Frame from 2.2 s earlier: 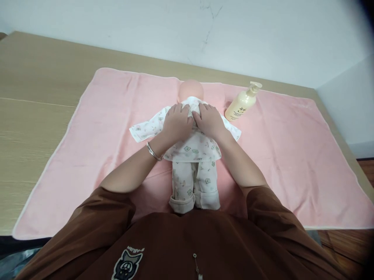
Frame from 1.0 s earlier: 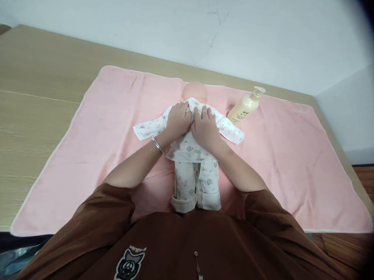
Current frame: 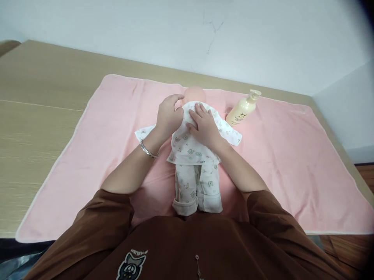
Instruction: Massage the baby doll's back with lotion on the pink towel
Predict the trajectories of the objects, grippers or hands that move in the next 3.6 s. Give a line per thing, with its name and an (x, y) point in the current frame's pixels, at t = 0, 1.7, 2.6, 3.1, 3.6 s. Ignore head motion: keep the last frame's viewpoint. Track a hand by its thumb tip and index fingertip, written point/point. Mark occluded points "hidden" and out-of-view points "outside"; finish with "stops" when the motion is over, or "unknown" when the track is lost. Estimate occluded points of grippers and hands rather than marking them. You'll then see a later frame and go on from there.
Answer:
left hand: (178, 110)/(186, 97) (74, 229)/(60, 240) unknown

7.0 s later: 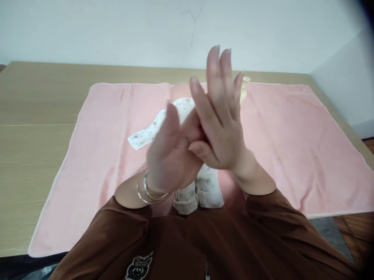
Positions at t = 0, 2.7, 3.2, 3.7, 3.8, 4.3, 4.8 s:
right hand: (178, 150)/(178, 88) (179, 226)/(165, 145) (187, 225)/(151, 153) (166, 147)/(157, 108) (170, 128)/(165, 107) (184, 119)/(186, 107) (184, 121)/(186, 107)

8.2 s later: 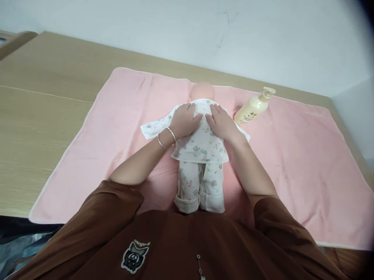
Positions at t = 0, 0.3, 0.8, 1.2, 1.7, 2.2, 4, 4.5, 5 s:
left hand: (200, 115)/(197, 110) (202, 119)/(199, 108) (200, 116)/(197, 104) (196, 115)/(198, 113) (198, 117)/(198, 117) (193, 110)/(196, 105) unknown
right hand: (205, 115)/(209, 105) (205, 118)/(207, 106) (205, 115)/(208, 105) (204, 122)/(207, 109) (202, 125)/(204, 110) (202, 119)/(202, 103) unknown

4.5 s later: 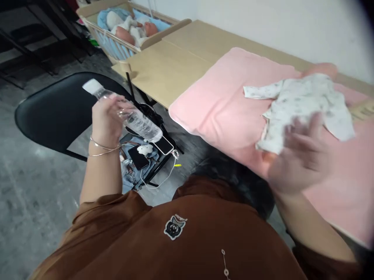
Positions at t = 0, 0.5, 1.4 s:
clear plastic water bottle: (126, 113) (238, 166) (225, 163)
white bottle cap with green logo: (91, 86) (249, 128) (231, 121)
left hand: (120, 97)/(125, 102) (237, 146)/(241, 144) (238, 180)/(234, 160)
right hand: (268, 151)/(271, 124) (218, 182)/(233, 158) (248, 186)/(277, 155)

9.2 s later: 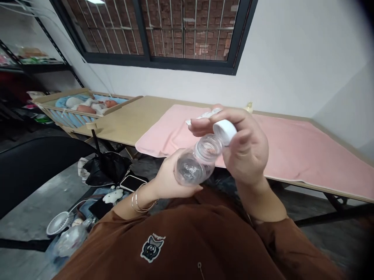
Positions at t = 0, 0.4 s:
white bottle cap with green logo: (224, 131) (183, 144)
right hand: (229, 138)/(206, 126) (179, 150)/(175, 146)

